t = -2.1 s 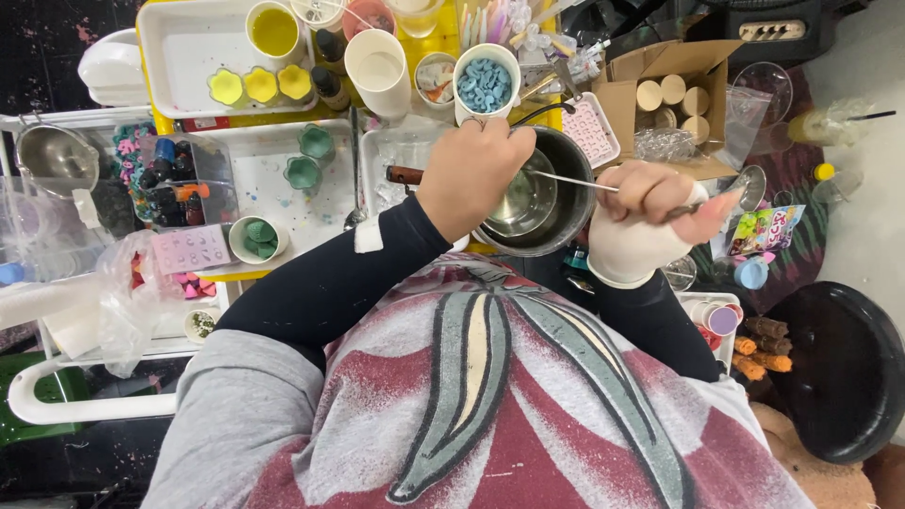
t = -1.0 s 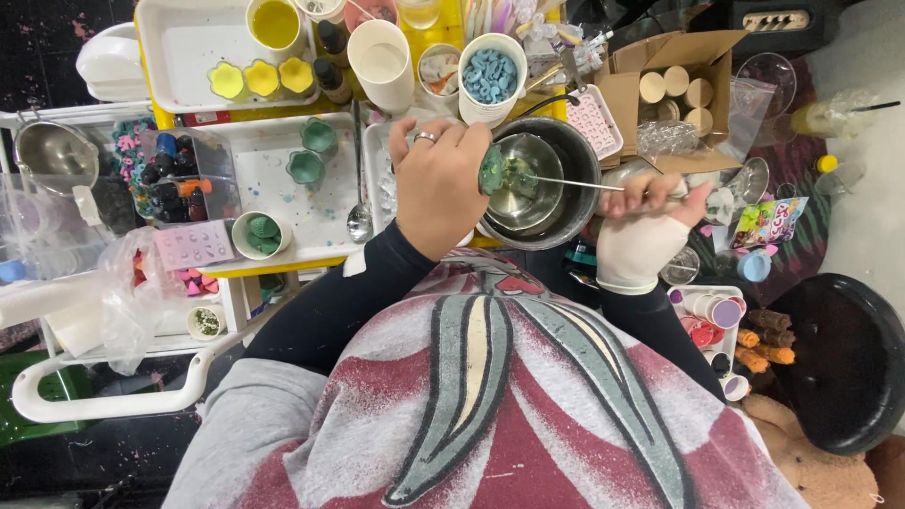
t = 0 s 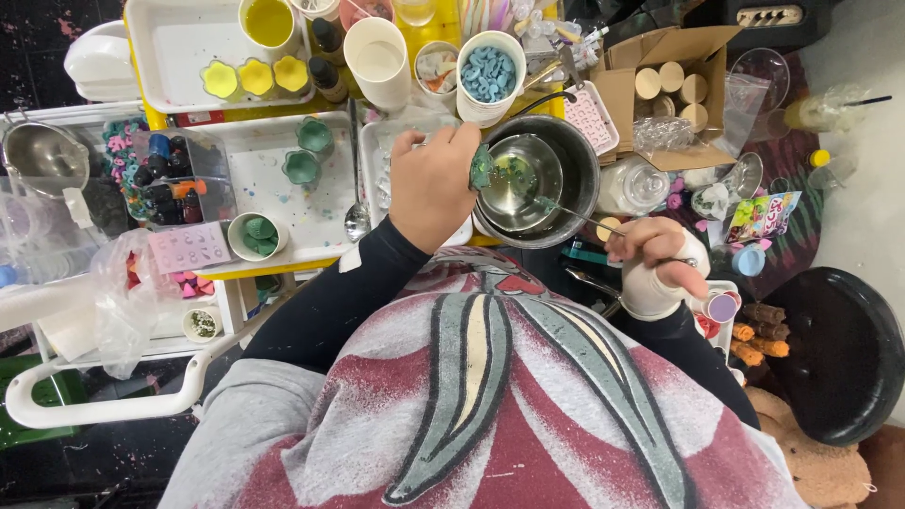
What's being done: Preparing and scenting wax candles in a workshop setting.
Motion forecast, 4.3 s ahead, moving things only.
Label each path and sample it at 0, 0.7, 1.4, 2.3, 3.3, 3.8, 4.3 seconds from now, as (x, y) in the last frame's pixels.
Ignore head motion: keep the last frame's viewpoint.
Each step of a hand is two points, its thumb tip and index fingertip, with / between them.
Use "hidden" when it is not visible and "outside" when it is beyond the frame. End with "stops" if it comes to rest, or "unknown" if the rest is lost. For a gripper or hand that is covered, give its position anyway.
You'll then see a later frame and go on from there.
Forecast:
long metal stirring rod: (611, 230) (657, 226) (600, 179) (641, 178) (626, 167) (599, 206) (627, 161)
green flower-shaped wax piece: (481, 167) (482, 161) (458, 175) stops
small clear flower-shaped glass: (475, 167) (476, 161) (453, 175) stops
left hand: (476, 166)/(475, 144) (490, 162)/(477, 140) (472, 171)/(457, 153) (460, 166)/(460, 153) stops
right hand: (702, 289)/(648, 261) (784, 293)/(706, 258) (693, 171)/(662, 165) (721, 165)/(688, 173) (684, 175)/(668, 170) (622, 206)/(615, 205) (722, 150)/(690, 156)

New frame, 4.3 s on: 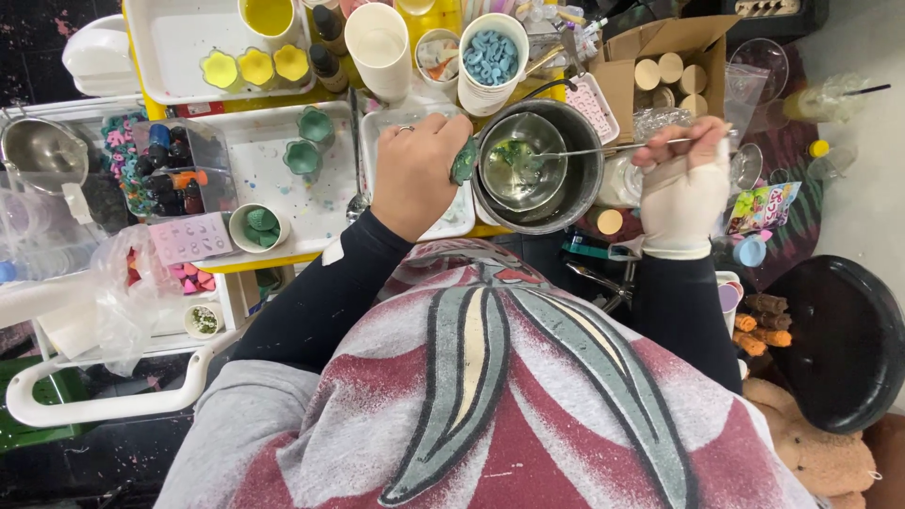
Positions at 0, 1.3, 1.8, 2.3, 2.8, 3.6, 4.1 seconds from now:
long metal stirring rod: (629, 146) (636, 163) (631, 152) (644, 166) (665, 164) (655, 168) (619, 157)
right hand: (727, 132)/(694, 139) (739, 160)/(683, 174) (709, 134)/(687, 145) (689, 140)/(692, 138) (700, 140)/(706, 142) (687, 142)/(686, 145) (659, 152)/(647, 155)

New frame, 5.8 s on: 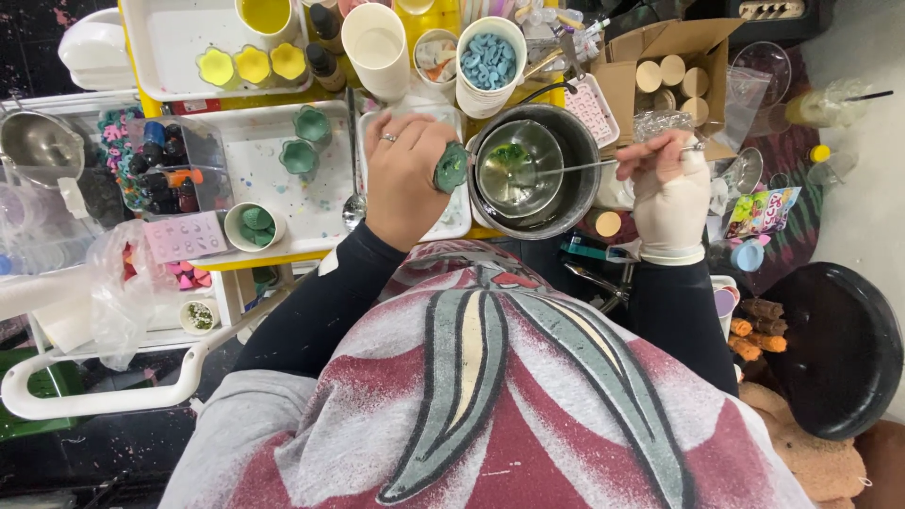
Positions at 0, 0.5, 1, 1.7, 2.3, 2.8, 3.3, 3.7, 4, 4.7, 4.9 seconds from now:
long metal stirring rod: (602, 164) (652, 190) (586, 246) (529, 254) (602, 226) (608, 203) (605, 202) (601, 191) (595, 188) (602, 188) (602, 178)
green flower-shaped wax piece: (451, 167) (473, 194) (492, 192) (498, 189) (498, 189) (495, 198) (491, 198) (491, 199) (491, 199) (506, 179) (512, 176)
small clear flower-shaped glass: (447, 167) (469, 195) (489, 193) (497, 189) (497, 188) (493, 198) (489, 198) (490, 199) (489, 199) (501, 179) (506, 176)
left hand: (462, 155)/(454, 139) (504, 212)/(484, 165) (521, 209)/(501, 172) (515, 203)/(497, 163) (505, 206)/(493, 161) (527, 210)/(514, 177) (523, 199)/(508, 176) (524, 206)/(508, 182) (523, 203)/(507, 181) (506, 189)/(510, 151) (494, 180)/(507, 151)
right hand: (694, 141)/(668, 147) (877, 241)/(747, 210) (746, 351)/(632, 294) (532, 359)/(542, 305) (750, 300)/(645, 280) (803, 238)/(669, 241) (787, 206)/(673, 229) (755, 166)/(670, 205) (732, 157)/(655, 202) (736, 181)/(648, 217) (736, 163)/(660, 195)

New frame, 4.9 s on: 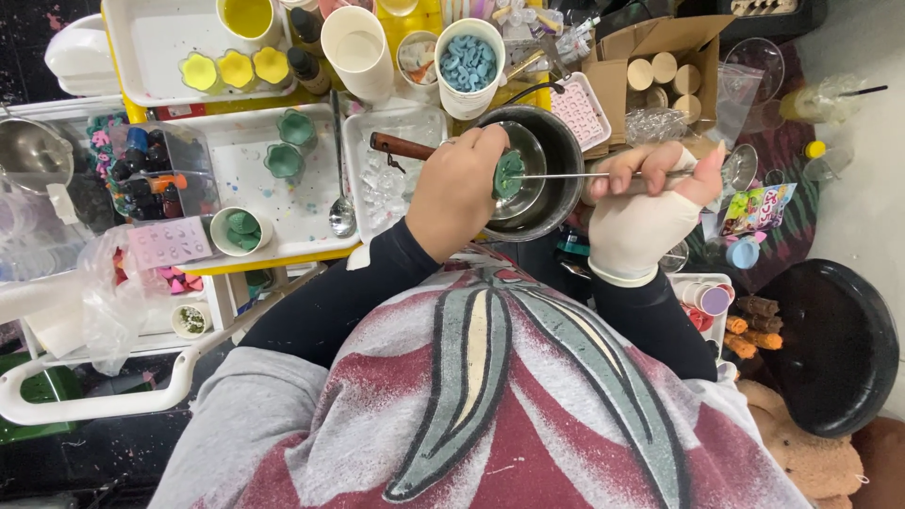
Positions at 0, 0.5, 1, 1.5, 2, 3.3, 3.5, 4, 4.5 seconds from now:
long metal stirring rod: (597, 175) (629, 187) (582, 205) (604, 196) (603, 192) (602, 195) (606, 191) (634, 174) (600, 182)
green flower-shaped wax piece: (508, 174) (533, 174) (520, 185) (515, 182) (508, 182) (511, 176) (514, 184) (509, 180) (498, 154)
small clear flower-shaped glass: (501, 174) (470, 155) (448, 189) (343, 198) (281, 187) (221, 167) stops
left hand: (490, 178)/(501, 149) (483, 170)/(477, 131) (480, 198)/(458, 164) (379, 212)/(358, 175) (323, 191)/(294, 161) (498, 221)/(515, 142) (517, 208)/(530, 155) (516, 213)/(513, 159) (428, 169)/(417, 141)
right hand: (730, 158)/(655, 191) (770, 185)/(684, 211) (658, 223)/(603, 230) (696, 203)/(625, 218) (704, 192)/(628, 215) (698, 201)/(623, 217) (721, 192)/(640, 219) (783, 166)/(690, 194) (704, 182)/(635, 208)

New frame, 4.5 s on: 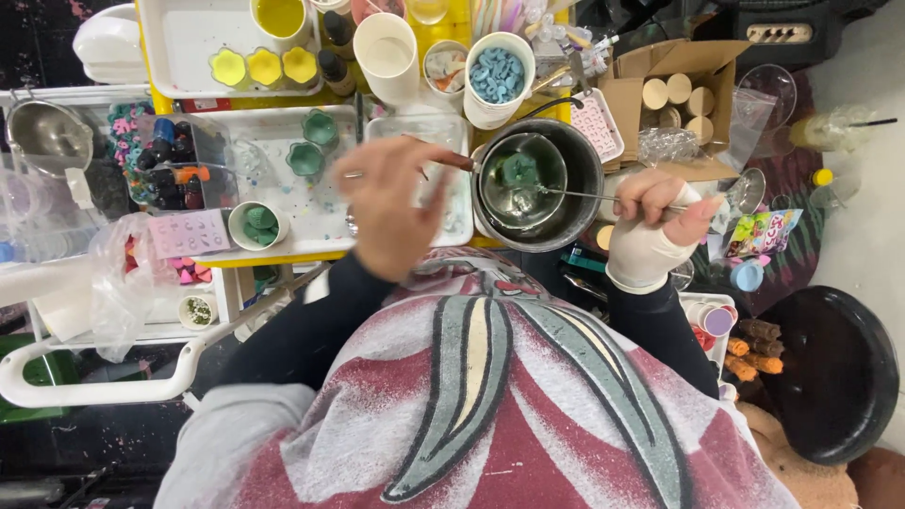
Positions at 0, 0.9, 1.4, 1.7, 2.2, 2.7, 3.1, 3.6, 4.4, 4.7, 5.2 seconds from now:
long metal stirring rod: (617, 198) (628, 202) (650, 180) (635, 237) (597, 244) (604, 225) (611, 212) (612, 192) (610, 190) (584, 215) (582, 225)
flower-shaped glass of green wax: (305, 160) (316, 153) (370, 202) (484, 216) (496, 220) (513, 205) (509, 214) (507, 222) (514, 209) (523, 191) (528, 197)
left hand: (449, 176)/(442, 149) (342, 162)/(296, 150) (411, 210)/(373, 173) (506, 234)/(499, 193) (508, 232)/(509, 203) (527, 216)/(526, 178) (528, 221)/(524, 190) (526, 227)/(524, 194) (529, 220)/(524, 187) (529, 195)/(525, 163) (512, 192)/(521, 171)
right hand: (721, 203)/(649, 225) (746, 219)/(667, 237) (838, 218)/(728, 213) (859, 249)/(713, 262) (769, 283)/(657, 285) (770, 239)/(669, 266) (787, 206)/(681, 249) (783, 142)/(695, 208) (763, 154)/(676, 215) (719, 261)/(634, 264) (694, 268)/(622, 266)

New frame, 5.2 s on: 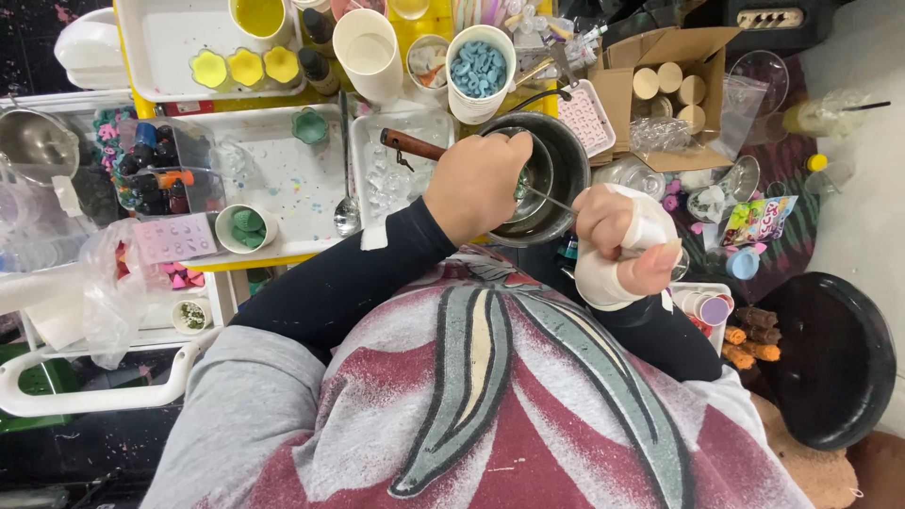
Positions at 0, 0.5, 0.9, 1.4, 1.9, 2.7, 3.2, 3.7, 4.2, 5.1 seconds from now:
long metal stirring rod: (574, 211) (611, 177) (620, 201) (610, 219) (632, 219) (617, 227) (610, 226) (590, 222) (573, 227) (614, 170)
flower-shaped glass of green wax: (520, 185) (522, 177) (511, 166) (515, 163) (516, 160) (510, 177) (506, 186) (510, 191) (514, 191) (515, 172)
left hand: (505, 181)/(513, 159) (507, 164)/(513, 153) (496, 164)/(508, 143) (506, 139)/(524, 122) (509, 183)/(534, 128) (529, 193)/(523, 150) (509, 193)/(518, 159) (507, 199)/(523, 164) (502, 176)/(516, 164) (511, 180)/(522, 149)
right hand: (687, 251)/(615, 252) (741, 169)/(666, 204) (767, 226)/(688, 241) (746, 281)/(655, 267) (822, 306)/(719, 272) (818, 342)/(676, 290) (814, 273)/(673, 272) (739, 257)/(629, 263) (678, 269)/(607, 262) (770, 143)/(680, 186)

